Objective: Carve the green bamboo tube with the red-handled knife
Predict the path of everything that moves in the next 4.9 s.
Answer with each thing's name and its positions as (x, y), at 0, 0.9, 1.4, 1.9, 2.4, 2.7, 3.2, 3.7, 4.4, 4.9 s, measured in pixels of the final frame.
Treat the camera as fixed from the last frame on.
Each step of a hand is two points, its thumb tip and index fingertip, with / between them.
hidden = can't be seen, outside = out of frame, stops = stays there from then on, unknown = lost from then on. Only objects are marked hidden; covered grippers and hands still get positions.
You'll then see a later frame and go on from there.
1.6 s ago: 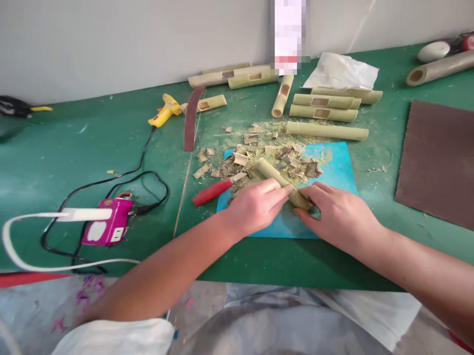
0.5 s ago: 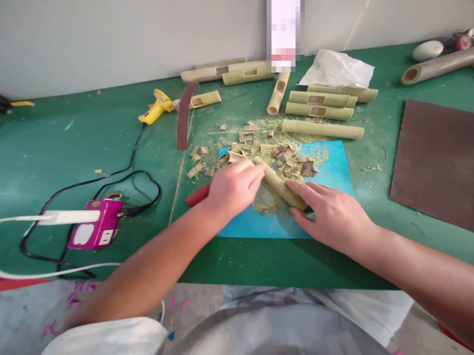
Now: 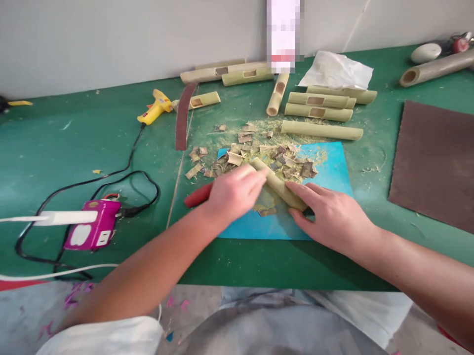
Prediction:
left hand: (268, 183)/(271, 177) (266, 182)/(270, 176) (268, 183)/(273, 177) (267, 181)/(271, 174) (266, 180)/(268, 175) (265, 179)/(268, 173) (262, 175)/(264, 168) (263, 177)/(266, 172) (260, 176)/(265, 173) (273, 190)/(279, 182)

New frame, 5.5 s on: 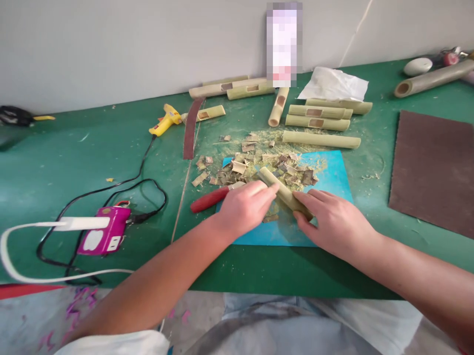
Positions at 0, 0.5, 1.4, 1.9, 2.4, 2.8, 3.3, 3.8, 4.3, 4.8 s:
left hand: (267, 189)/(274, 181) (264, 181)/(268, 174) (270, 188)/(274, 180) (269, 190)/(274, 183) (262, 182)/(266, 177) (266, 187)/(272, 181) (261, 179)/(267, 177) (264, 181)/(269, 179) (261, 180)/(265, 178) (261, 179)/(265, 176)

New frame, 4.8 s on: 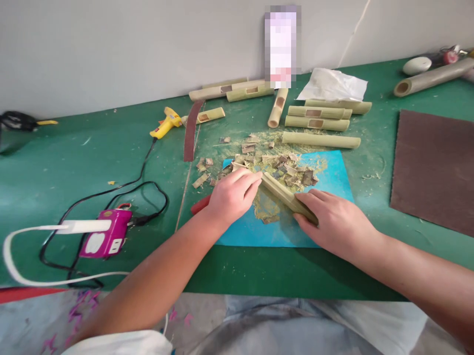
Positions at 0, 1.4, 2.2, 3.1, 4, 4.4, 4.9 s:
left hand: (261, 181)/(265, 177) (268, 186)/(270, 186) (260, 187)/(264, 190) (266, 195)/(264, 197) (274, 201)/(267, 203) (267, 198)/(263, 201) (267, 197)/(263, 203)
right hand: (299, 213)/(298, 207) (298, 212)/(298, 207) (312, 206)/(305, 197) (291, 207)/(289, 198) stops

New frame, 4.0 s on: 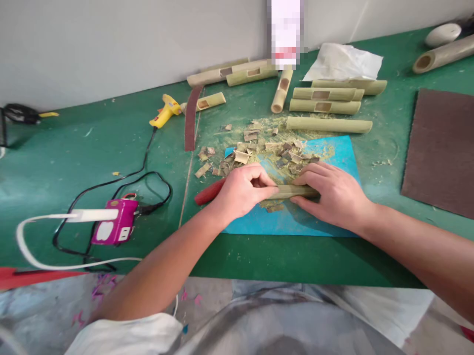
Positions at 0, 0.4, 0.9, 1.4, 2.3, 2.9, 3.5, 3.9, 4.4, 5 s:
small folded sandpaper piece: (258, 182) (257, 182) (256, 181) (258, 179) (261, 179) (262, 178) (262, 172) (254, 170) (257, 179) (258, 181)
left hand: (278, 190)/(272, 191) (272, 186)/(268, 189) (272, 186)/(267, 191) (274, 186)/(271, 190) (275, 185)/(270, 190) (275, 185)/(270, 189) (280, 173)/(277, 176) (271, 171)/(266, 171) (274, 185)/(273, 182) (273, 188)/(271, 187)
right hand: (294, 195)/(296, 189) (294, 195)/(296, 187) (294, 195)/(296, 187) (294, 194)/(295, 187) (295, 194)/(297, 187) (294, 194)/(296, 187) (295, 193)/(297, 186) (303, 191)/(299, 183) stops

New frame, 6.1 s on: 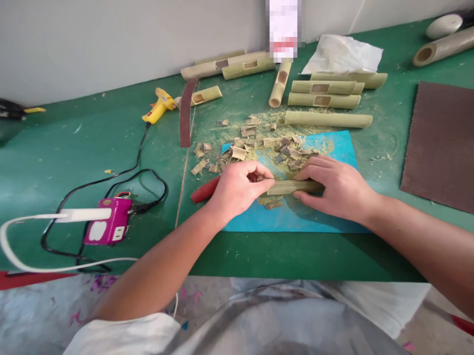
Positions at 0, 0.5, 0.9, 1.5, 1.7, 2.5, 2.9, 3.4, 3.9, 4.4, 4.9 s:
green bamboo tube: (296, 187) (296, 187) (294, 186) (296, 188) (296, 187) (297, 187) (299, 182) (300, 180) (299, 184) (298, 185) (306, 212)
small folded sandpaper piece: (257, 177) (254, 176) (253, 176) (257, 176) (258, 176) (255, 176) (254, 180) (258, 180) (251, 171) (259, 176) (275, 185)
left hand: (273, 182)/(271, 183) (271, 184)/(270, 182) (270, 183)/(269, 183) (272, 184)/(271, 184) (272, 183)/(271, 182) (271, 184)/(268, 182) (271, 180)/(271, 182) (270, 176)/(271, 176) (267, 168)/(265, 171) (279, 174)/(274, 174) (289, 183)/(286, 185)
right hand: (297, 191)/(298, 186) (296, 191)/(298, 185) (297, 191)/(298, 185) (297, 191)/(299, 185) (296, 191)/(299, 186) (298, 191)/(300, 186) (300, 186)/(301, 179) (301, 185)/(301, 176) (301, 190)/(297, 181) (298, 188)/(298, 176) (290, 199)/(291, 184)

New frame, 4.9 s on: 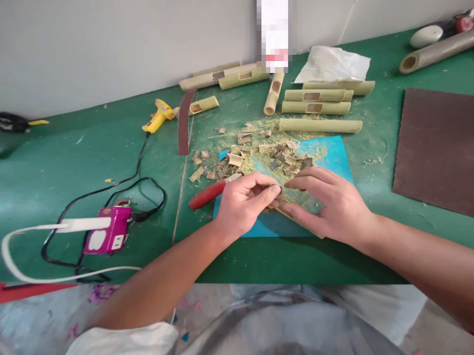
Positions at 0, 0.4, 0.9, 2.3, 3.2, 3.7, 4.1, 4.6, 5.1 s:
green bamboo tube: (296, 216) (296, 216) (296, 216) (296, 216) (294, 192) stops
small folded sandpaper piece: (270, 190) (282, 193) (287, 194) (291, 196) (252, 183) (253, 181) (254, 184) (258, 182) (265, 189)
left hand: (283, 188)/(280, 191) (284, 194)/(284, 186) (285, 195)/(286, 198) (290, 201)/(289, 198) (262, 178)/(264, 179) (266, 178)/(267, 179) (264, 179)/(268, 181) (272, 177)/(272, 179) (275, 181)/(276, 186)
right hand: (285, 204)/(285, 189) (286, 200)/(286, 195) (294, 193)/(293, 201) (291, 196)/(294, 204) (298, 193)/(289, 184) (294, 197)/(293, 196) (293, 198)/(292, 196) (293, 199)/(295, 191) (293, 200)/(291, 192)

